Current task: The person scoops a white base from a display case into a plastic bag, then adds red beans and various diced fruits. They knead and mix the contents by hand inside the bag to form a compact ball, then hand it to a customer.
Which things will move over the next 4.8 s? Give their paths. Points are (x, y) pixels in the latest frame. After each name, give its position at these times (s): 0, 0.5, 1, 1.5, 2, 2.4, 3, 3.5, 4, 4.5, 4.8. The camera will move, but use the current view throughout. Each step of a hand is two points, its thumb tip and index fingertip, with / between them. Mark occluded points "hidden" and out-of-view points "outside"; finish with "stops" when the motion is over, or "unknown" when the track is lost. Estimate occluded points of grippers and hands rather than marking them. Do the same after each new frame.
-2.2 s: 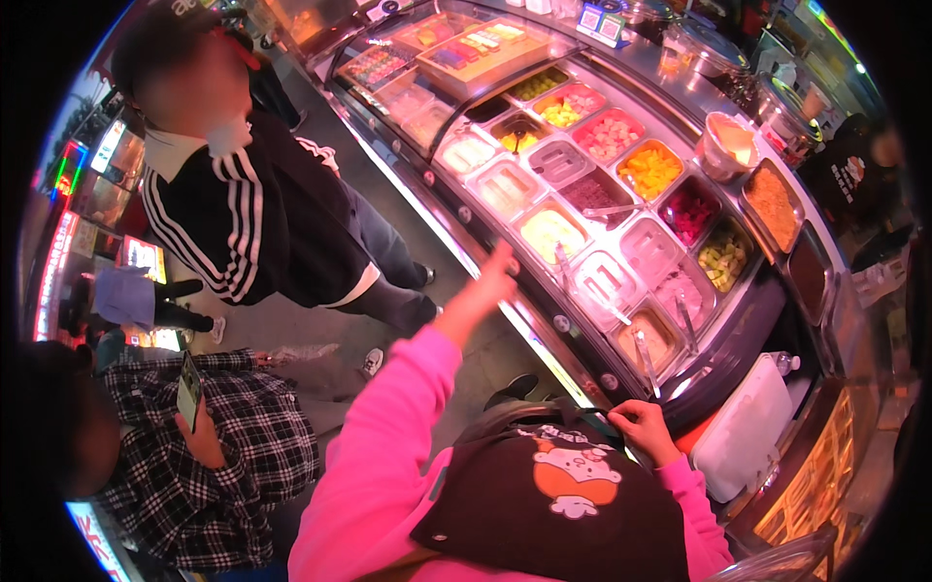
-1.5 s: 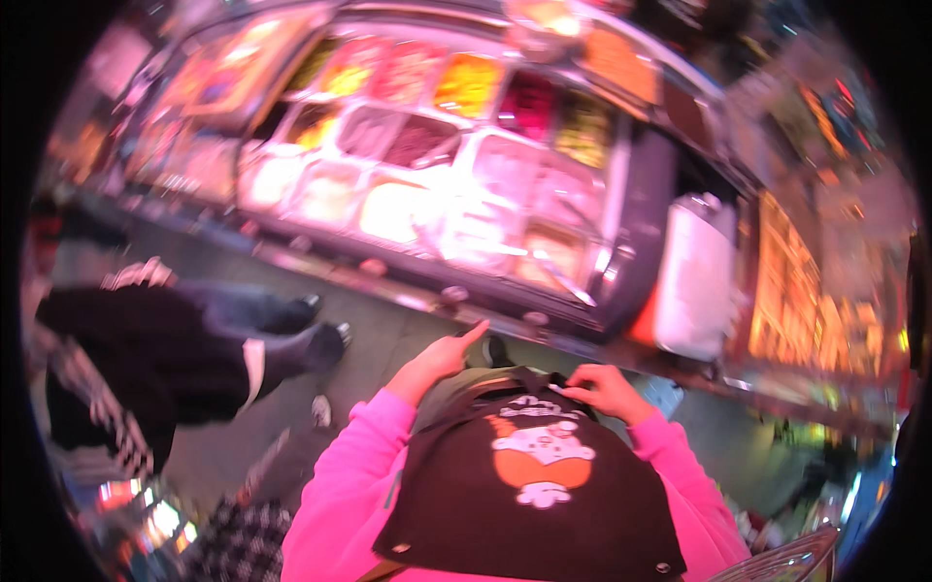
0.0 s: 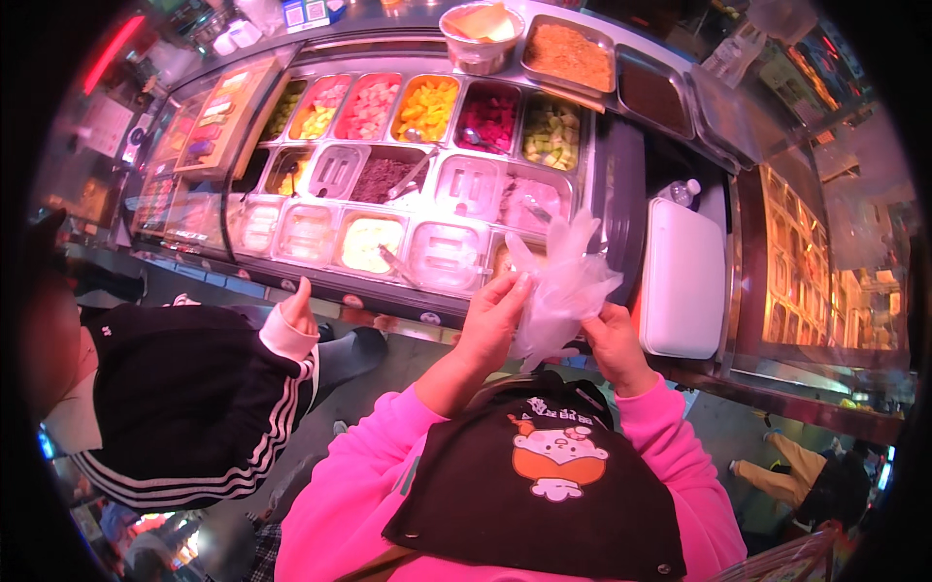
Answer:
left hand: (523, 280)/(536, 270) (424, 276)/(435, 270) (387, 284)/(421, 256) (492, 367)/(498, 357) (458, 324)/(463, 288) (413, 298)/(432, 272) (352, 246)/(433, 216) (456, 310)/(497, 268) (403, 250)/(413, 245) (491, 297)/(494, 296) (495, 288)/(490, 287)
right hand: (572, 307)/(555, 303) (638, 297)/(636, 283) (492, 339)/(479, 325) (494, 326)/(503, 337) (472, 371)/(481, 369) (438, 382)/(447, 376) (399, 399)/(409, 388) (551, 249)/(555, 198) (559, 270)/(555, 240) (553, 259)/(542, 243) (555, 251)/(545, 231)

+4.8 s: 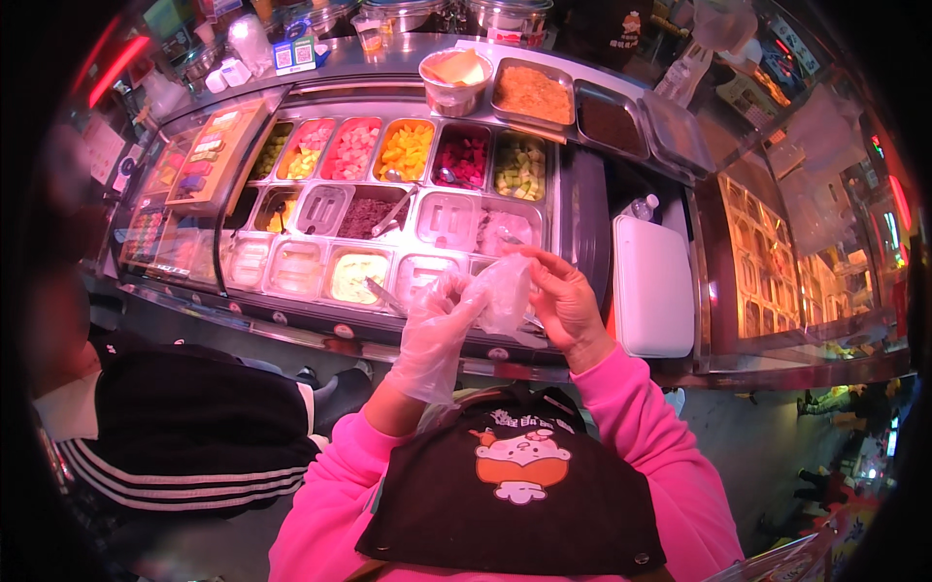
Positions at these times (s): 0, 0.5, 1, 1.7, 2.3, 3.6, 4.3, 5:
left hand: (482, 296)/(477, 297) (503, 303)/(494, 309) (542, 345)/(552, 336) (613, 406)/(624, 410) (672, 459)/(671, 456) (713, 398)/(702, 411) (641, 477)/(621, 326) (446, 409)/(466, 343)
right hand: (531, 263)/(521, 246) (520, 320)/(508, 302) (562, 300)/(538, 283) (658, 294)/(604, 274) (708, 402)/(704, 395) (740, 421)/(739, 419) (604, 422)/(594, 424) (515, 423)/(498, 420)

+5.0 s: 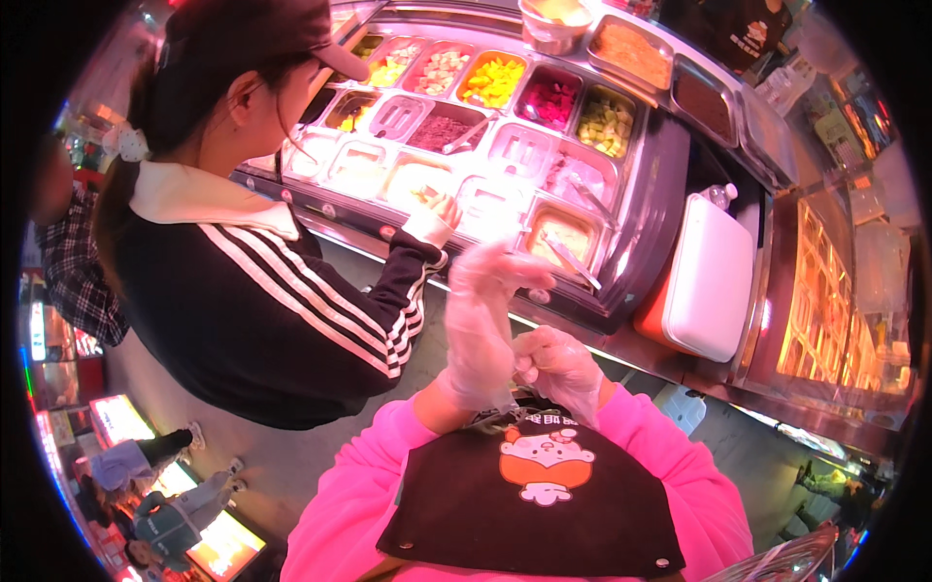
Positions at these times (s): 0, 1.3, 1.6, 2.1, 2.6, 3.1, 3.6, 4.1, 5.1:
left hand: (467, 305)/(509, 247) (546, 300)/(564, 314) (538, 344)/(553, 350) (522, 292)/(527, 293) (590, 342)/(578, 343) (571, 292)/(564, 298) (564, 286)/(535, 265) (530, 267)/(529, 260) (541, 272)/(535, 248)
right hand: (537, 361)/(520, 352) (565, 295)/(527, 263) (597, 325)/(514, 221) (506, 224)/(530, 186) (528, 208)/(509, 209) (526, 221)/(526, 210) (534, 191)/(528, 189) (517, 232)/(512, 225) (531, 162)/(499, 178)

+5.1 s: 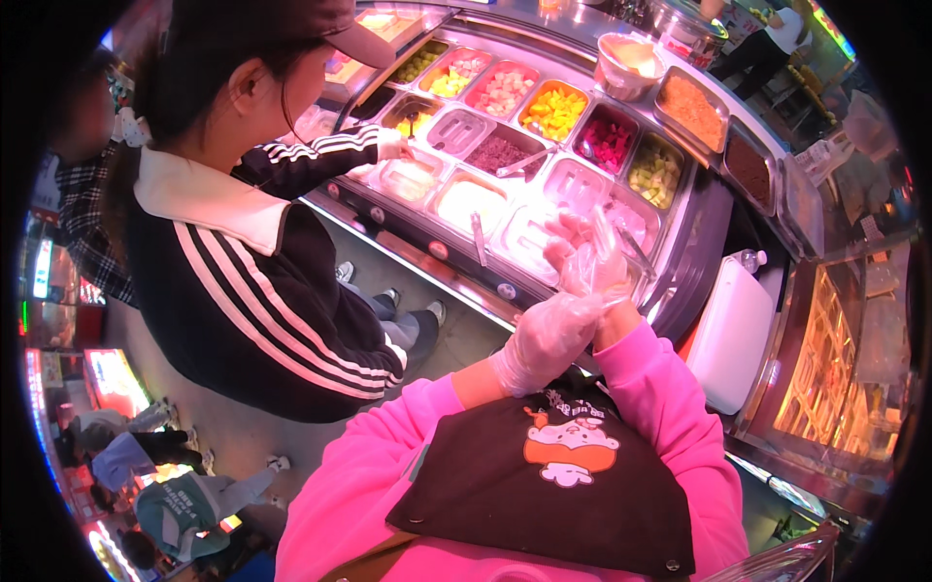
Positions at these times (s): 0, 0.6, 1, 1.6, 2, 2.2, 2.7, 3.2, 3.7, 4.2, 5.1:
white foam box lid: (731, 335) (731, 335) (731, 335) (731, 335) (731, 335) (731, 335) (731, 335) (731, 335) (731, 335) (731, 335) (749, 329)
left hand: (598, 321)/(598, 300) (592, 347)/(586, 350) (590, 370)/(595, 366) (589, 341)/(579, 339) (577, 369)/(571, 376) (567, 388)/(563, 392) (646, 412)/(635, 399) (627, 387)/(615, 392) (678, 352)/(661, 367) (688, 370)/(671, 378) (660, 341)/(657, 326)
right hand: (596, 209)/(563, 219) (648, 215)/(605, 206) (657, 216)/(580, 192) (651, 227)/(590, 194) (633, 267)/(520, 269) (644, 293)/(511, 326) (698, 326)/(571, 358) (715, 315)/(598, 330) (684, 378)/(558, 424) (611, 409)/(572, 373) (721, 333)/(717, 322)

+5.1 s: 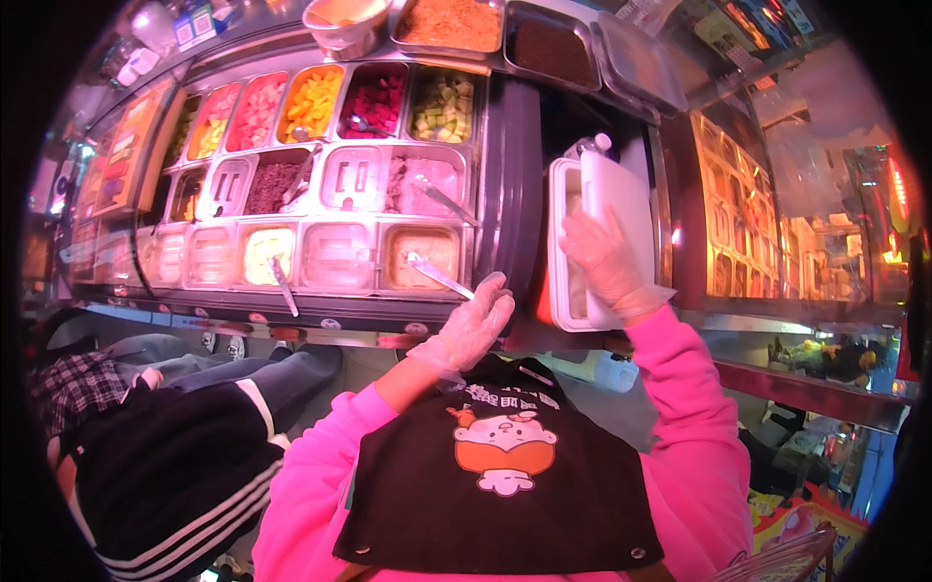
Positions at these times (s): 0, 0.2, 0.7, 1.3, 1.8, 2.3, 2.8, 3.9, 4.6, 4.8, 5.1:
white foam box lid: (617, 233) (666, 231) (696, 236) stops
white dough ball: hidden hidden hidden hidden hidden hidden hidden (568, 211) (605, 229) (608, 236) (588, 210)
left hand: (504, 303)/(501, 279) (526, 315)/(524, 295) (600, 277)/(595, 229) (568, 230)/(568, 224) (577, 210)/(562, 191) (608, 328)/(605, 323) (591, 261)/(598, 242) (600, 241)/(585, 219) (625, 250)/(622, 201) (614, 258)/(620, 214) (614, 226)/(604, 200)
right hand: (582, 253)/(571, 244) (662, 252)/(654, 256) (617, 245)/(621, 239) (560, 269)/(556, 260) (565, 242)/(566, 231) (576, 255)/(577, 238) (586, 236)/(585, 229) (627, 218)/(630, 208) (609, 235)/(599, 226) (616, 230)/(611, 220) (593, 234)/(592, 225)

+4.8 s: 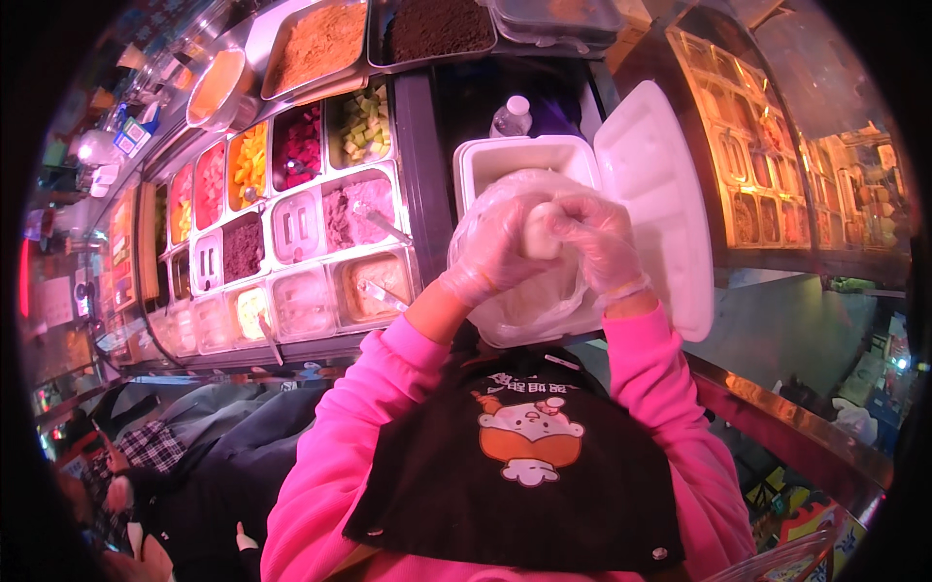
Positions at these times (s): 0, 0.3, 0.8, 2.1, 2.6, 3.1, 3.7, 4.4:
white foam box lid: (660, 207) (660, 207) (660, 207) (660, 207) (660, 207) (660, 211) (535, 233) (535, 233)
translucent plastic bag of dough: (530, 255) (532, 251) (545, 248) (525, 260) (544, 238) (544, 257) hidden hidden
white dough ball: (542, 230) (507, 205) (518, 205) (543, 217) (631, 276) (658, 336) (431, 381) (277, 335)
left hand: (559, 254)/(552, 198) (543, 219)/(529, 185) (551, 211)/(534, 185) (564, 220)/(555, 207) (567, 258)/(561, 224) (498, 224)/(495, 214) (365, 333)/(417, 245) (251, 331)/(276, 311)
right hand: (550, 220)/(543, 208) (530, 228)/(527, 217) (518, 237)/(515, 231) (526, 228)/(532, 187) (659, 263)/(616, 221) (664, 330)/(704, 281) (432, 388)/(428, 332) (276, 314)/(274, 319)

